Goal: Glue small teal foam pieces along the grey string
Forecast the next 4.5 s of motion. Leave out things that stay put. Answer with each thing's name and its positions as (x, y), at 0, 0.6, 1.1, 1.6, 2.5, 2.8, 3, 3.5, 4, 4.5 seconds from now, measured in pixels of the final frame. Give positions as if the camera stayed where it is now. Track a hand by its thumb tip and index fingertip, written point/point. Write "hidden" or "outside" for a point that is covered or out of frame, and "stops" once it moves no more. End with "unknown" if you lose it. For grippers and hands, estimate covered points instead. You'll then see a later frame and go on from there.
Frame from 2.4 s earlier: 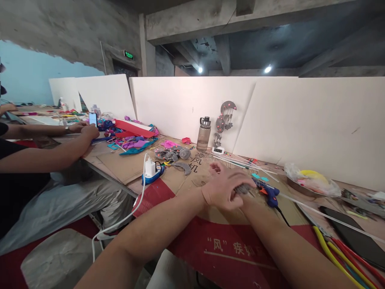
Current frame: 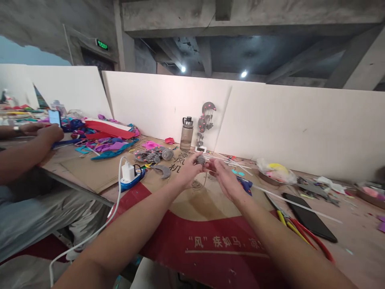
small grey yarn ball: (201, 160) (211, 169) (210, 171) (214, 173) (211, 170) (214, 170) (212, 169) (207, 165) (168, 150) (202, 155)
grey string with coiled end: (198, 183) (202, 186) (202, 189) (208, 188) (215, 181) (213, 184) (216, 178) (214, 181) (243, 165) (209, 210)
left hand: (204, 167)/(204, 152) (216, 178)/(213, 160) (217, 182)/(213, 172) (214, 172)/(213, 171) (214, 175)/(208, 166) (215, 176)/(209, 169) (214, 172)/(211, 166) (207, 170)/(203, 162) (171, 150)/(168, 147) (201, 159)/(200, 153)
right hand: (216, 160)/(210, 163) (215, 175)/(214, 168) (216, 177)/(215, 172) (219, 175)/(220, 175) (217, 174)/(216, 168) (214, 174)/(215, 173) (218, 172)/(217, 177) (213, 176)/(211, 175) (255, 157)/(238, 155) (207, 180)/(203, 178)

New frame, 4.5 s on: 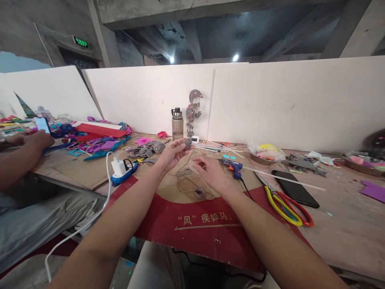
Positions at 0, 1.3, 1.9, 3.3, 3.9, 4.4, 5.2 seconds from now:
small grey yarn ball: (188, 142) (200, 157) (199, 157) (166, 153) hidden hidden hidden
left hand: (187, 146)/(186, 141) (201, 162)/(199, 155) (200, 163)/(199, 154) (166, 156)/(168, 152) (173, 138)/(174, 144) (186, 142)/(187, 146) (178, 120)/(179, 121)
right hand: (194, 165)/(191, 164) (205, 162)/(206, 163) (204, 155)/(202, 154) (199, 168)/(197, 171) (202, 160)/(205, 161) (193, 167)/(192, 162) (200, 176)/(197, 180)

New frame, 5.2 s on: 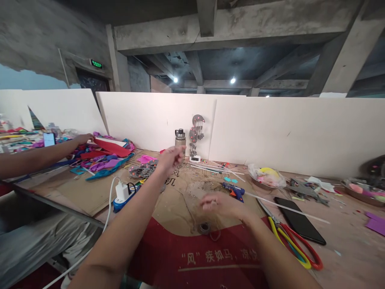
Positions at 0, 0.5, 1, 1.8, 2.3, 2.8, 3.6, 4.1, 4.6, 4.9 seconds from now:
left hand: (184, 148)/(184, 149) (211, 197)/(212, 204) (194, 170)/(195, 170) (199, 180)/(194, 185) (207, 194)/(201, 199) (199, 185)/(197, 181) (204, 183)/(205, 185) (203, 180)/(203, 180) (205, 184)/(201, 185) (200, 178)/(196, 179)
right hand: (204, 206)/(200, 209) (208, 187)/(205, 194) (214, 181)/(211, 188) (216, 194)/(215, 202) (207, 196)/(203, 201) (209, 199)/(215, 203) (224, 173)/(225, 171) (225, 169)/(224, 169) (202, 180)/(203, 184) (204, 187)/(203, 189)

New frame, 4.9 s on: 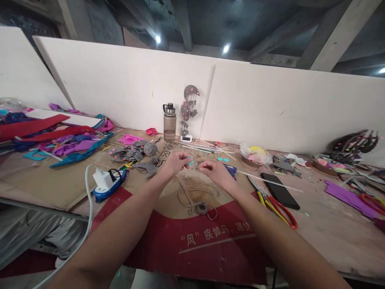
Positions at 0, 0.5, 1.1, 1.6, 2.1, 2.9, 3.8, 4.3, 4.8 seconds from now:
small teal foam piece: (191, 164) (193, 165) (202, 173) (203, 171) (202, 169) (193, 164) (193, 163) (191, 158) (188, 158)
blue hot glue gun: (231, 171) (231, 171) (231, 171) (231, 171) (231, 171) (231, 171) (228, 169) (226, 159) (218, 155)
left hand: (195, 160)/(191, 160) (194, 161)/(191, 161) (209, 170)/(204, 172) (207, 170)/(204, 171) (205, 167)/(202, 168) (197, 165)/(193, 165) (194, 163)/(190, 163) (193, 159)/(188, 161) (189, 159)/(186, 159)
right hand: (200, 169)/(199, 171) (205, 182)/(204, 185) (206, 172)/(205, 174) (209, 169)/(208, 172) (208, 169)/(207, 172) (205, 176)/(203, 179) (227, 174)/(228, 173) (224, 166)/(224, 166) (214, 161)/(213, 161)

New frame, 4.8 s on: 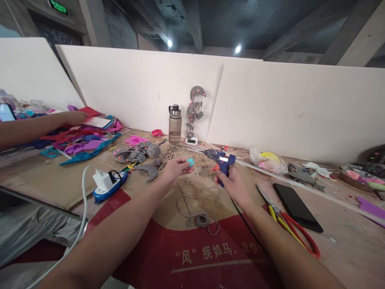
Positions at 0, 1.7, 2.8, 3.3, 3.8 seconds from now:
blue hot glue gun: (223, 161) (233, 165) (221, 167) stops
left hand: (192, 163)/(189, 163) (228, 171)/(229, 172) (199, 162)/(195, 164) stops
right hand: (218, 168)/(217, 167) (223, 172)/(221, 167) (218, 176)/(216, 174) stops

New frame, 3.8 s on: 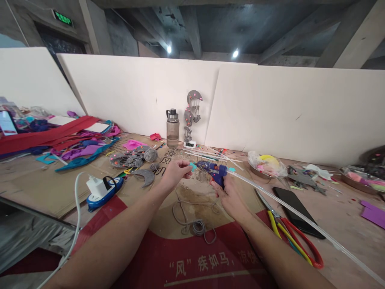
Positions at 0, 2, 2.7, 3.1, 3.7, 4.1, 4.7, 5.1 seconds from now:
small teal foam piece: (192, 167) (191, 165) (199, 175) (203, 178) (202, 177) (205, 180) stops
blue hot glue gun: (217, 173) (231, 181) (238, 185) stops
left hand: (195, 167)/(192, 169) (194, 166)/(189, 166) (201, 176)/(198, 177) (206, 178)/(202, 179) (207, 182)/(203, 181) (208, 182)/(205, 182) (208, 184)/(206, 185) (207, 185)/(207, 185)
right hand: (214, 181)/(214, 180) (227, 181)/(233, 184) (210, 184)/(208, 186) (209, 183)/(208, 186) (208, 182)/(208, 186) (213, 179)/(212, 182) stops

